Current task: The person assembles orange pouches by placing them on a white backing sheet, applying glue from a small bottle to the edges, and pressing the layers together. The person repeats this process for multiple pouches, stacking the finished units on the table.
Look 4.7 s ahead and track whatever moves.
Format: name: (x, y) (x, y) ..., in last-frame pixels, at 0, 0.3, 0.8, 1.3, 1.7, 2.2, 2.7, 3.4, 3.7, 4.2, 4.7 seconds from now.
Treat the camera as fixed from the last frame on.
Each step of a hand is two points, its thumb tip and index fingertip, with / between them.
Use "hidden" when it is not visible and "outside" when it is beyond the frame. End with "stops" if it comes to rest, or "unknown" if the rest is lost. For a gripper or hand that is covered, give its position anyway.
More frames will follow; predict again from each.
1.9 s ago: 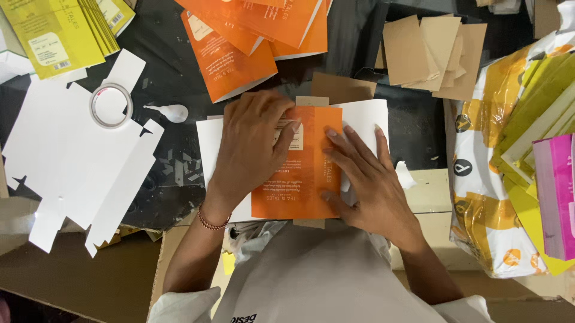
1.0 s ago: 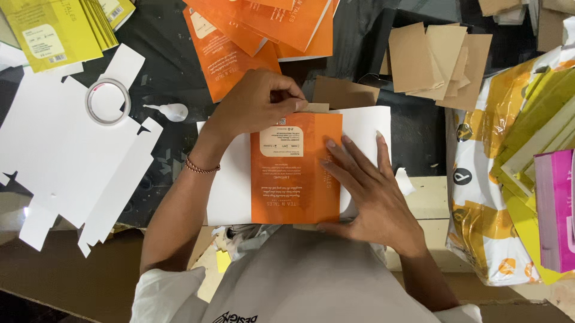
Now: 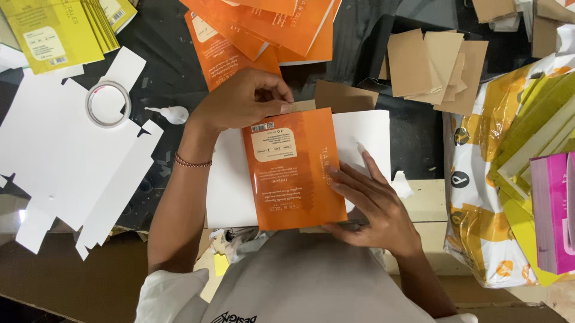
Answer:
orange printed pouch: (295, 169) (294, 170) (296, 171) (294, 156) (292, 158) (293, 155) (295, 156) (299, 161) (298, 163) (296, 174) (293, 167)
brown cardboard strip: (302, 106) (300, 106) (299, 105) (290, 90) (282, 94) (277, 92) (279, 93) (290, 98) (289, 99) (299, 111) (299, 111)
left hand: (292, 106)/(290, 110) (290, 108)/(289, 107) (286, 104)/(289, 105) (276, 98)/(281, 87) (268, 110)/(269, 94) (265, 111)/(267, 92) (272, 118)/(269, 96) (280, 126)/(279, 102) (277, 123)/(277, 102) (286, 134)/(292, 115) (307, 196)/(310, 163)
right hand: (317, 222)/(332, 182) (320, 224)/(334, 185) (323, 223)/(336, 185) (330, 203)/(343, 213) (336, 210)/(336, 206) (315, 220)/(330, 188) (308, 223)/(325, 177) (300, 220)/(323, 170) (305, 221)/(332, 173) (313, 226)/(311, 193) (311, 218)/(311, 191)

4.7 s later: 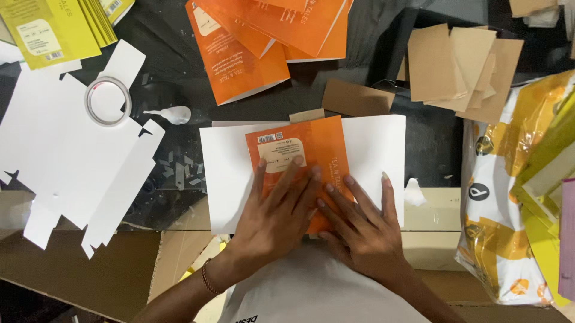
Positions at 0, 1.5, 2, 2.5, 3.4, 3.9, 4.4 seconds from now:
orange printed pouch: (300, 175) (302, 178) (301, 177) (311, 185) outside outside outside
brown cardboard strip: (307, 116) (295, 118) (287, 111) (233, 96) (125, 178) (125, 178) (175, 156)
left hand: (314, 206)/(319, 173) (284, 139)/(283, 120) (270, 111)/(278, 106) (191, 97)/(174, 73) (127, 187)/(135, 181) (154, 171)/(152, 170) (211, 179)/(190, 170)
right hand: (317, 229)/(319, 201) (320, 235)/(333, 208) (324, 231)/(333, 208) (380, 222)/(372, 215) (323, 54)/(329, 2) (264, 45)/outside (324, 74)/(318, 35)

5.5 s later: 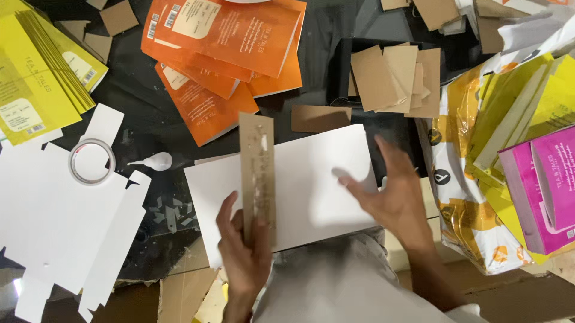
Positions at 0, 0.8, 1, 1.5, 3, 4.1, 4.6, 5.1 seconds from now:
brown cardboard strip: (258, 179) (266, 177) (264, 178) (269, 178) (296, 190) stops
orange pouch sheet with white inside: (284, 193) (288, 195) (291, 193) (274, 201) (280, 197) stops
left hand: (260, 218)/(235, 195) (266, 215)/(246, 191) (264, 216)/(246, 189) (271, 218)/(250, 184) (298, 218)/(300, 185) (302, 214)/(295, 184) (302, 210)/(296, 183) (304, 213)/(303, 182)
right hand: (338, 178)/(379, 137) (367, 187)/(376, 181) (390, 189)/(378, 175) (348, 208)/(340, 147) (316, 188)/(313, 150) (314, 189)/(309, 152) (314, 188)/(307, 152) (313, 187)/(302, 155)

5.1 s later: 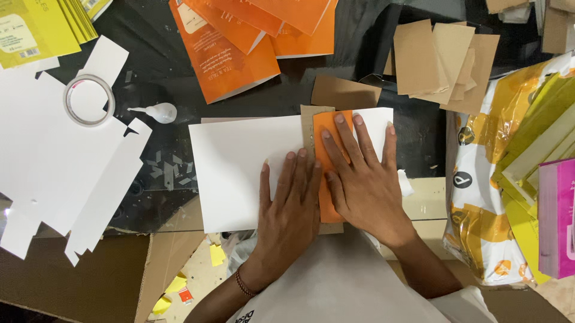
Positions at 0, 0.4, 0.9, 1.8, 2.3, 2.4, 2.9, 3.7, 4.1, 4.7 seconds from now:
small white glue bottle: (161, 112) (161, 112) (161, 112) (158, 114) (170, 140) (215, 168) (280, 214) (285, 212) stops
left hand: (314, 194)/(319, 161) (313, 193)/(318, 160) (311, 189)/(316, 160) (176, 124)/(152, 106) (179, 144)/(173, 127) (221, 176)/(207, 152) (298, 227)/(283, 208) (303, 218)/(292, 204) stops
right hand: (329, 168)/(324, 131) (329, 168)/(324, 131) (333, 176)/(326, 138) (337, 192)/(334, 163) (337, 190)/(338, 166) (340, 195)/(337, 167) (336, 201)/(337, 167) stops

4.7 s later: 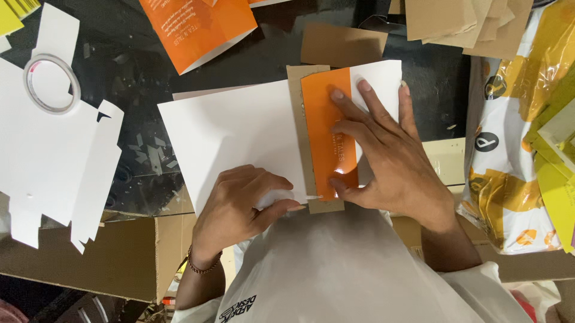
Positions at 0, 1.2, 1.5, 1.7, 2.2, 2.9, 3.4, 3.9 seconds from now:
small white glue bottle: (277, 197) (270, 161) (264, 145) (259, 130) (253, 92) (125, 101) (134, 111) (136, 108)
left hand: (300, 204)/(285, 191) (292, 162)/(277, 149) (286, 144)/(271, 133) (281, 127)/(266, 119) (275, 86)/(261, 81) (134, 104)/(120, 95) (142, 121)/(102, 104) (142, 164)/(166, 140)
right hand: (335, 179)/(338, 137) (333, 176)/(336, 136) (333, 180)/(336, 135) (333, 180)/(336, 136) (333, 181)/(337, 138) (338, 171)/(333, 139) (339, 174)/(334, 137) (343, 168)/(338, 131)

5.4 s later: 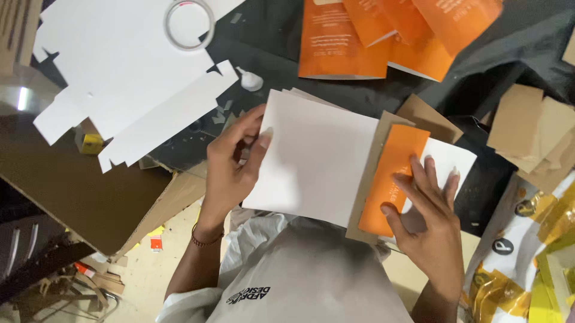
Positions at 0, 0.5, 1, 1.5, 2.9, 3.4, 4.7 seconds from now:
orange pouch sheet with white inside: (354, 169) (368, 175) (401, 178) (383, 174) (373, 171) stops
left hand: (268, 135)/(267, 107) (243, 164)/(272, 124) (354, 212)/(372, 162) (383, 184)/(396, 149) (376, 183)/(387, 151) (379, 182)/(388, 149) (382, 181)/(388, 149)
right hand: (383, 207)/(394, 178) (390, 205)/(401, 179) (397, 202)/(403, 181) stops

